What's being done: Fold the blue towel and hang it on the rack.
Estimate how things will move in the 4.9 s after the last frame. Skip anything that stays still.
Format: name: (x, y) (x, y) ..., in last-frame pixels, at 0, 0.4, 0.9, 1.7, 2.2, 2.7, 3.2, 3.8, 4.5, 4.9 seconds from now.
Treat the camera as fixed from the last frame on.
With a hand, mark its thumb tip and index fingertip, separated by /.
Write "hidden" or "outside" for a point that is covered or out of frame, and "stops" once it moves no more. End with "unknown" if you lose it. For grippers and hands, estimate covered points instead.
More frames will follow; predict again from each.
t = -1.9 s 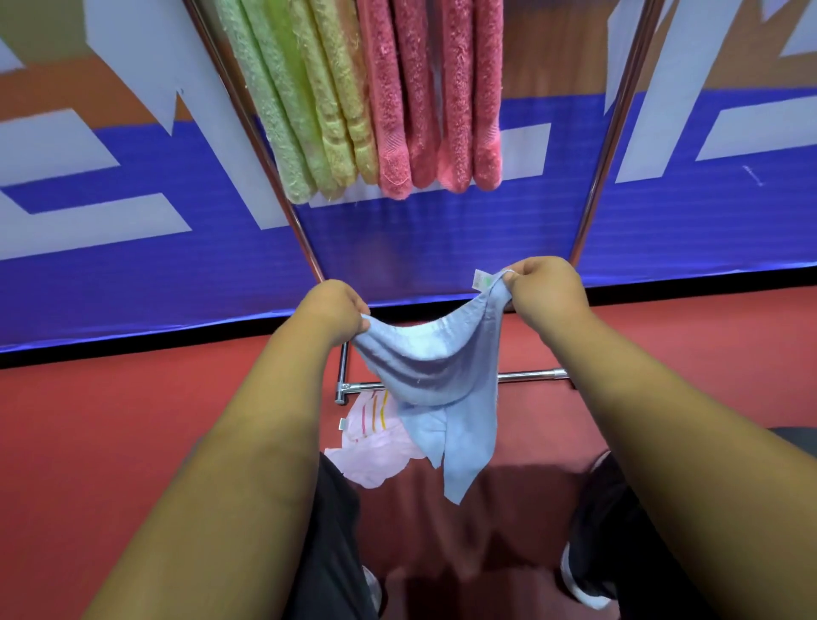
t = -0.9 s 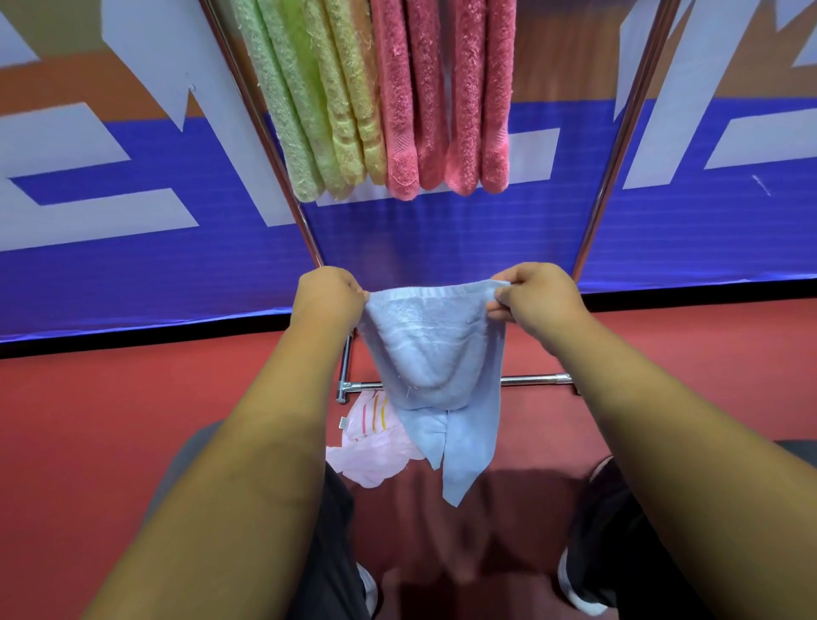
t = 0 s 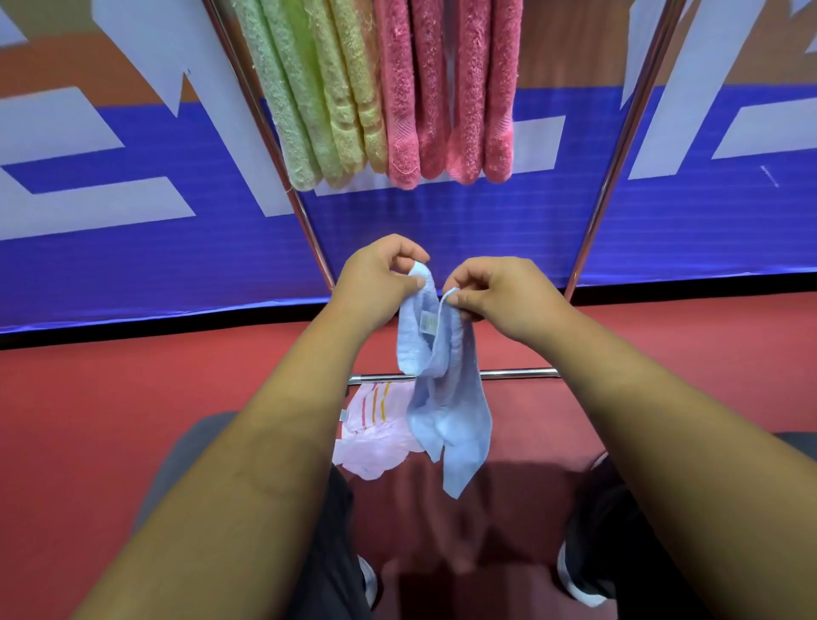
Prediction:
light blue towel: (447, 377) (446, 375) (448, 376) (451, 374) (445, 357) (438, 343) (434, 323) (450, 260) (436, 253) (446, 279)
left hand: (416, 284)/(424, 264) (436, 289)/(441, 263) (435, 287)/(442, 261) (452, 281)/(462, 264) (439, 261)/(434, 255) (421, 246)/(405, 246) (383, 236)/(378, 233) (372, 152)/(373, 141) (370, 168)/(374, 153) (368, 163)/(376, 148)
right hand: (455, 299)/(452, 299) (456, 280)/(455, 281) (455, 274)/(455, 272) (446, 270)/(449, 281) (461, 287)/(441, 266) (488, 306)/(481, 301) (481, 267)/(479, 251) (527, 137)/(523, 136) (535, 149)/(517, 172) (538, 137)/(524, 151)

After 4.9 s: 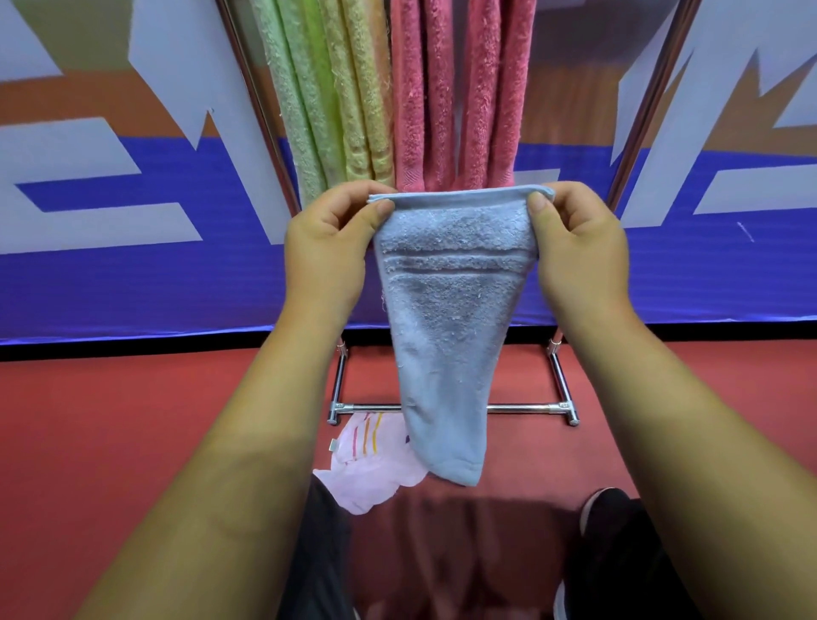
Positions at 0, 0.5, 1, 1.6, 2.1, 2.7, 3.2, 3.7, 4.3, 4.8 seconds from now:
light blue towel: (451, 320) (456, 330) (448, 312) (456, 354) (444, 339) (438, 329) (447, 344) (477, 315) (455, 337) (428, 345)
left hand: (383, 210)/(391, 198) (390, 224)/(389, 221) (408, 219)/(407, 225) (447, 238)/(445, 239) (443, 251)/(442, 230) (417, 233)/(427, 225) (406, 233)/(413, 225) (459, 311)/(459, 292) (449, 270)/(441, 264) (390, 257)/(395, 258)
right hand: (539, 196)/(526, 207) (527, 207)/(518, 225) (505, 214)/(492, 215) (471, 240)/(452, 227) (471, 291)/(444, 223) (459, 245)/(449, 235) (465, 233)/(454, 235) (496, 223)/(484, 222) (503, 259)/(455, 311) (441, 303)/(444, 308)

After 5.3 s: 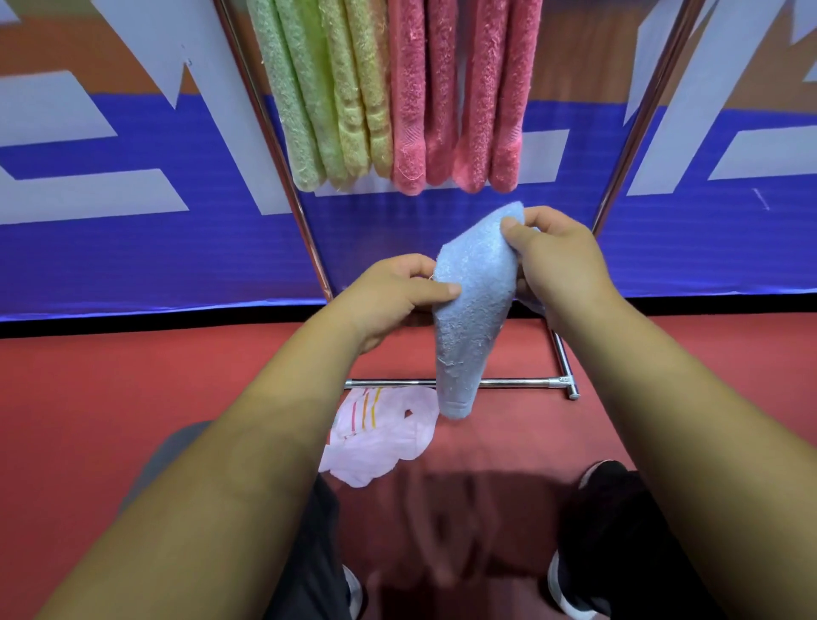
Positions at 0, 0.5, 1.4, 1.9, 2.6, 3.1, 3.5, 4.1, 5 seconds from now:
light blue towel: (475, 294) (473, 298) (451, 320) (446, 315) (434, 316) (466, 295) (463, 276) (489, 323) (622, 72)
left hand: (455, 295)/(448, 286) (468, 270)/(465, 271) (448, 268)/(428, 281) (421, 231)/(425, 266) (426, 253)/(406, 239) (479, 311)/(451, 300) (427, 267)/(427, 266) (448, 252)/(442, 244) outside
right hand: (505, 222)/(501, 237) (529, 221)/(513, 220) (478, 261)/(473, 230) (454, 253)/(445, 233) (460, 257)/(453, 230) (491, 254)/(475, 229) (499, 285)/(480, 278) (518, 277)/(520, 277) outside

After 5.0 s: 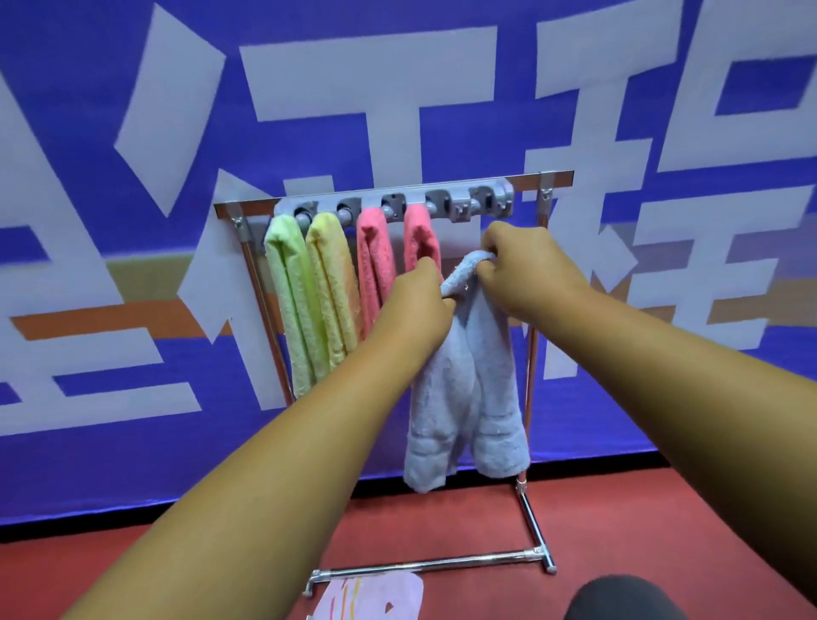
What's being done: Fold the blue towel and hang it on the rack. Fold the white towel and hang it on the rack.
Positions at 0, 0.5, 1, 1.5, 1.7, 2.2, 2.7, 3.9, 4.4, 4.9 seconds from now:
light blue towel: (467, 371) (469, 293) (478, 280) (475, 288) (478, 263) (474, 272) (473, 277) (468, 297) stops
left hand: (447, 293)/(436, 287) (462, 201)/(463, 191) (437, 194)/(446, 182) (467, 229)/(458, 231) (474, 273)/(463, 277) (476, 332)/(474, 337) (467, 345)/(464, 340) (415, 421)/(422, 433) (380, 492)/(385, 502) outside
right hand: (489, 257)/(489, 258) (517, 200)/(523, 191) (494, 195)/(495, 189) (490, 246)/(501, 251) (494, 268)/(498, 272) (495, 315)/(494, 307) (492, 339)/(494, 342) (480, 410)/(480, 427) (420, 476)/(424, 490) (382, 589)/(382, 599)

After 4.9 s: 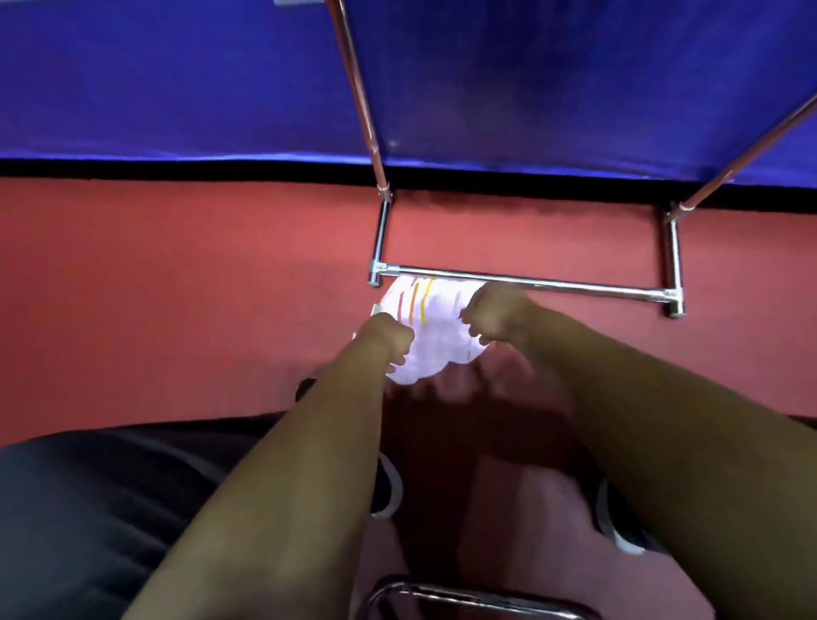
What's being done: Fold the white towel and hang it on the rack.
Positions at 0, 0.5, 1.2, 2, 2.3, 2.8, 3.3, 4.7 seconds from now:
white towel with colored stripes: (431, 326) (432, 321) (436, 323) (500, 318) (539, 333) (533, 358) (552, 291) (551, 345)
left hand: (403, 337)/(404, 344) (404, 376)/(394, 348) (422, 369)/(413, 374) (522, 270)/(524, 243) (688, 109)/(680, 134) (630, 206)/(638, 216) (507, 228)/(471, 228) (550, 132)/(560, 147)
right hand: (472, 322)/(469, 330) (461, 347)/(459, 355) (451, 365)/(449, 359) (559, 300)/(559, 307) (709, 282)/(651, 252) (678, 237)/(646, 194) (781, 116)/(736, 144) (618, 311)/(616, 311)

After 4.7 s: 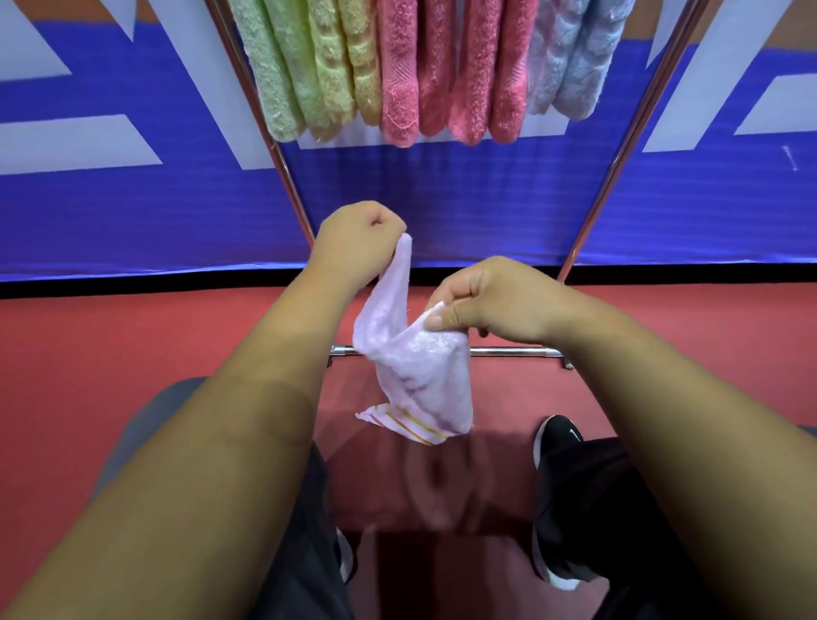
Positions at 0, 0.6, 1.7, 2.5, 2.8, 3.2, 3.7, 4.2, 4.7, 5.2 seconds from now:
white towel with colored stripes: (421, 362) (425, 339) (432, 345) (415, 316) (415, 307) (424, 308) (432, 287) (429, 258) (406, 234) (410, 316)
left hand: (390, 231)/(400, 238) (421, 259)/(422, 240) (432, 240)/(432, 237) (394, 198)/(395, 200) (376, 192)/(376, 197) (398, 200)/(395, 203) (370, 166)/(375, 170) (343, 121)/(343, 119) (334, 136)/(334, 127) (324, 142)/(329, 143)
right hand: (430, 320)/(430, 321) (446, 250)/(451, 249) (448, 239)/(451, 236) (494, 267)/(494, 283) (493, 241)/(480, 237) (522, 244)/(512, 242) (514, 198)/(501, 203) (517, 142)/(526, 119) (523, 131)/(513, 134) (501, 130)/(499, 169)

